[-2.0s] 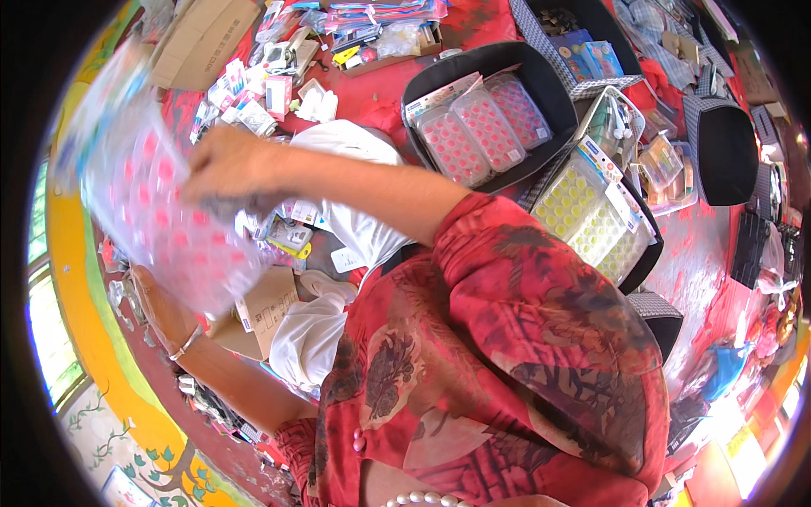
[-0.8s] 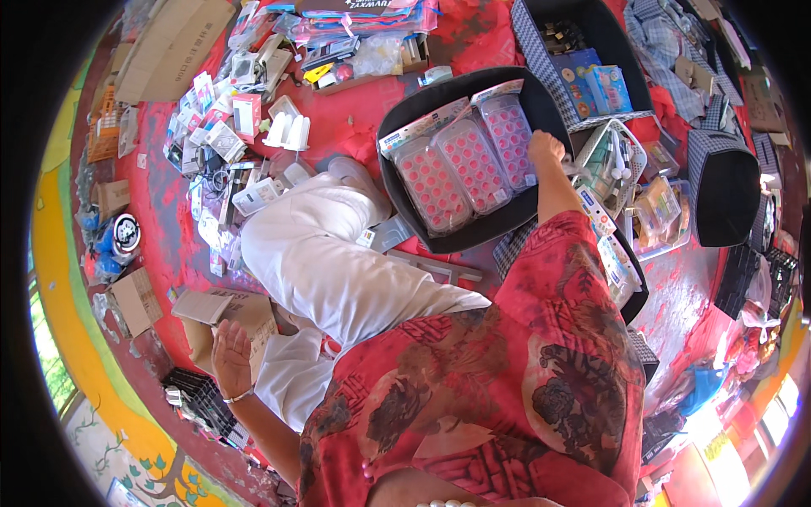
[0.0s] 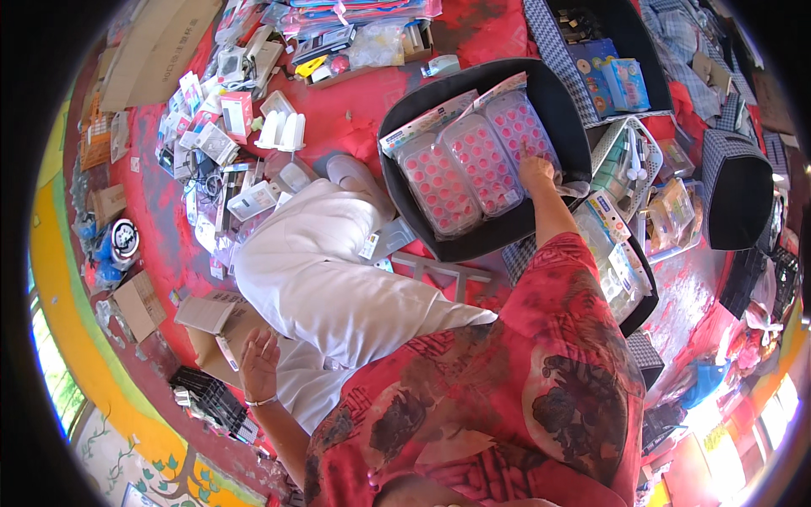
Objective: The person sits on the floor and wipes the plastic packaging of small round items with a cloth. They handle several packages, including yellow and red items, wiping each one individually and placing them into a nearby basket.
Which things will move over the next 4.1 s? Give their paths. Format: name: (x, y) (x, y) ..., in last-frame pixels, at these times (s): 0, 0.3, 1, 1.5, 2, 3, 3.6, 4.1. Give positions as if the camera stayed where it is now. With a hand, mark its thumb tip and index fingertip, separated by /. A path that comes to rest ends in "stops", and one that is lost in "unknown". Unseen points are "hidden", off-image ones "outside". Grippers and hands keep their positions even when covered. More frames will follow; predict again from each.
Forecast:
packaged clear ice tray with pink dots: hidden hidden (255, 235) (255, 235) (255, 235) (269, 225) (177, 317) (158, 299)
gray cloth: hidden (524, 192) (301, 27) (201, 245) (197, 235) (201, 298) (199, 208) (205, 257)
left hand: (248, 344)/(254, 329) (246, 344)/(252, 329) (242, 417)/(237, 402) (229, 391)/(227, 378) (260, 279)/(261, 272) (293, 230)/(290, 239) (197, 334)/(198, 328) (190, 310)/(182, 303)
right hand: (525, 161)/(523, 139) (521, 165)/(529, 146) outside (160, 236)/(162, 232) (168, 220)/(169, 218) (185, 288)/(189, 278) (171, 190)/(172, 189) (161, 253)/(171, 232)

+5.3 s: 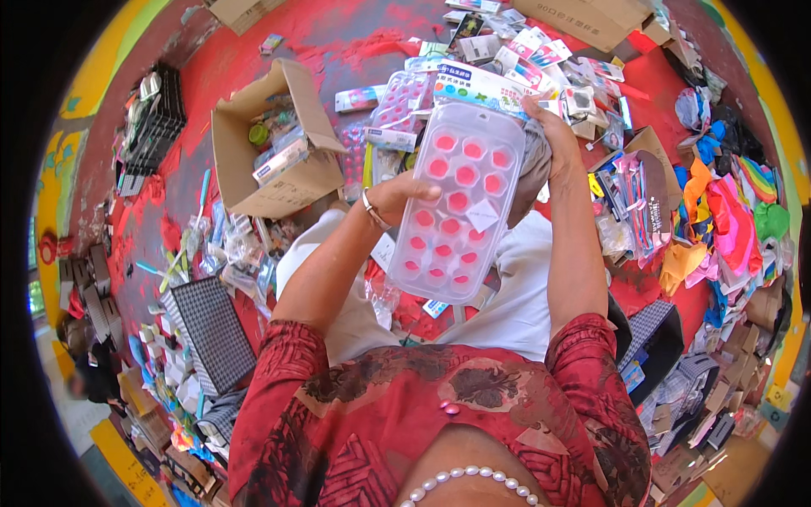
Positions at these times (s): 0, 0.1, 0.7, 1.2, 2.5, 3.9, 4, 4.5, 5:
packaged clear ice tray with pink dots: (459, 188) (451, 186) (428, 182) (448, 197) (406, 155) (399, 149) (389, 147) (384, 141) (381, 135)
gray cloth: (532, 167) (524, 169) (521, 130) (456, 99) (414, 193) (394, 238) (449, 210) (456, 153) (476, 203)
left hand: (436, 190)/(463, 172) (433, 185)/(446, 150) (425, 166)/(421, 124) (442, 192)/(442, 139) (397, 152)/(393, 108) (359, 115)/(375, 115) (355, 113)/(363, 106) (348, 114)/(347, 104) (340, 103)/(351, 99)
right hand: (525, 95)/(510, 100) (521, 95)/(506, 99) (550, 80)/(531, 91) (475, 106)/(474, 94) (427, 192)/(414, 177) (413, 240)/(411, 237) (456, 207)/(448, 206) (461, 146)/(466, 142) (445, 174)/(445, 154)

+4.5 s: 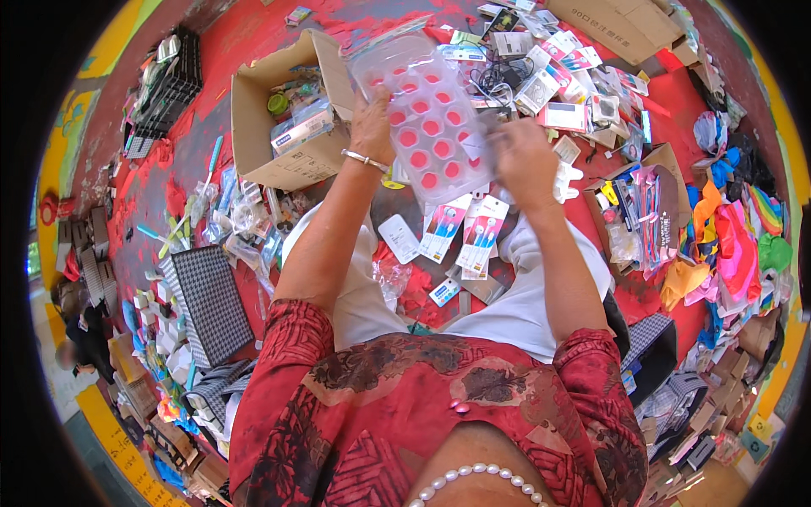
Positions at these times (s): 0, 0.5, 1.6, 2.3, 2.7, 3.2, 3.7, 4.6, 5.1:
packaged clear ice tray with pink dots: (422, 120) (426, 114) (419, 134) (427, 166) (438, 181) (438, 182) (429, 188) (409, 146) (415, 140)
gray cloth: (492, 142) (505, 195) (510, 250) (420, 73) (385, 64) (381, 66) (456, 52) (517, 235) (497, 217)
left hand: (384, 89)/(382, 79) (380, 76)/(388, 75) (341, 67)/(390, 65) (363, 80)/(402, 72) (358, 84)/(392, 64) (355, 82)/(395, 69) (355, 84)/(405, 76) (308, 81)/(339, 65) (336, 75)/(368, 65)
right hand: (498, 136)/(503, 133) (479, 162)/(477, 142) (450, 220)/(457, 179) (486, 30)/(482, 35) (413, 45)/(406, 34) (412, 65)/(400, 46) (468, 52)/(448, 39) (524, 206)/(515, 193) (494, 226)/(481, 196)

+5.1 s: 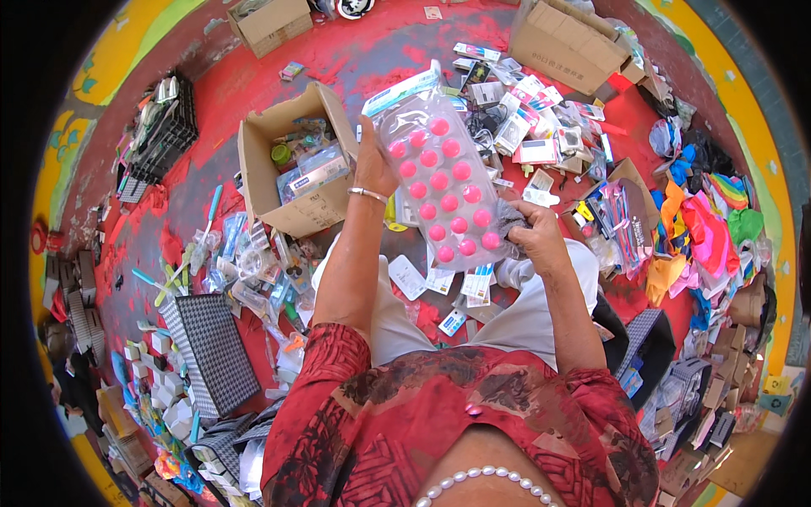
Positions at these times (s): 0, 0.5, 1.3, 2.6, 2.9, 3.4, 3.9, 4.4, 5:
packaged clear ice tray with pink dots: (437, 174) (447, 198) (441, 198) (399, 137) (400, 137) (400, 136) (407, 154) (429, 149) (452, 164)
gray cloth: (511, 226) (472, 94) (455, 105) (486, 199) (470, 168) (475, 148) (476, 196) (466, 213) (485, 233)
left hand: (373, 119)/(396, 112) (420, 132)/(431, 130) (412, 138)/(423, 134) (406, 147)/(408, 127) (409, 146)/(416, 129) (410, 148)/(417, 128) (424, 173)/(432, 151) (414, 142)/(450, 155) (451, 160)/(465, 173)
right hand: (510, 232)/(496, 212) (479, 104)/(493, 91) (474, 99)/(472, 86) (497, 172)/(494, 174) (470, 168)/(470, 160) (483, 156)/(484, 151) (466, 191)/(472, 159) (451, 191)/(446, 168) (465, 196)/(465, 185)

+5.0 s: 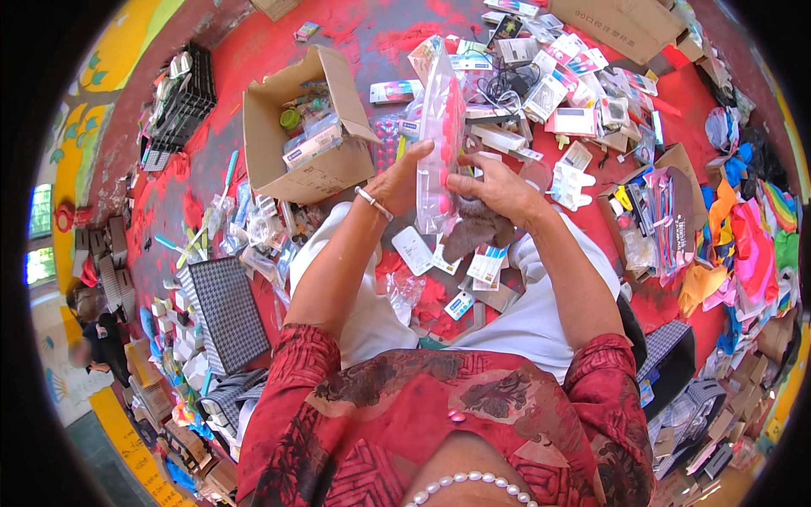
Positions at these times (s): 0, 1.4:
packaged clear ice tray with pink dots: (438, 139) (448, 177)
gray cloth: (476, 226) (461, 133)
right hand: (449, 182)/(462, 163) (470, 141)/(473, 132)

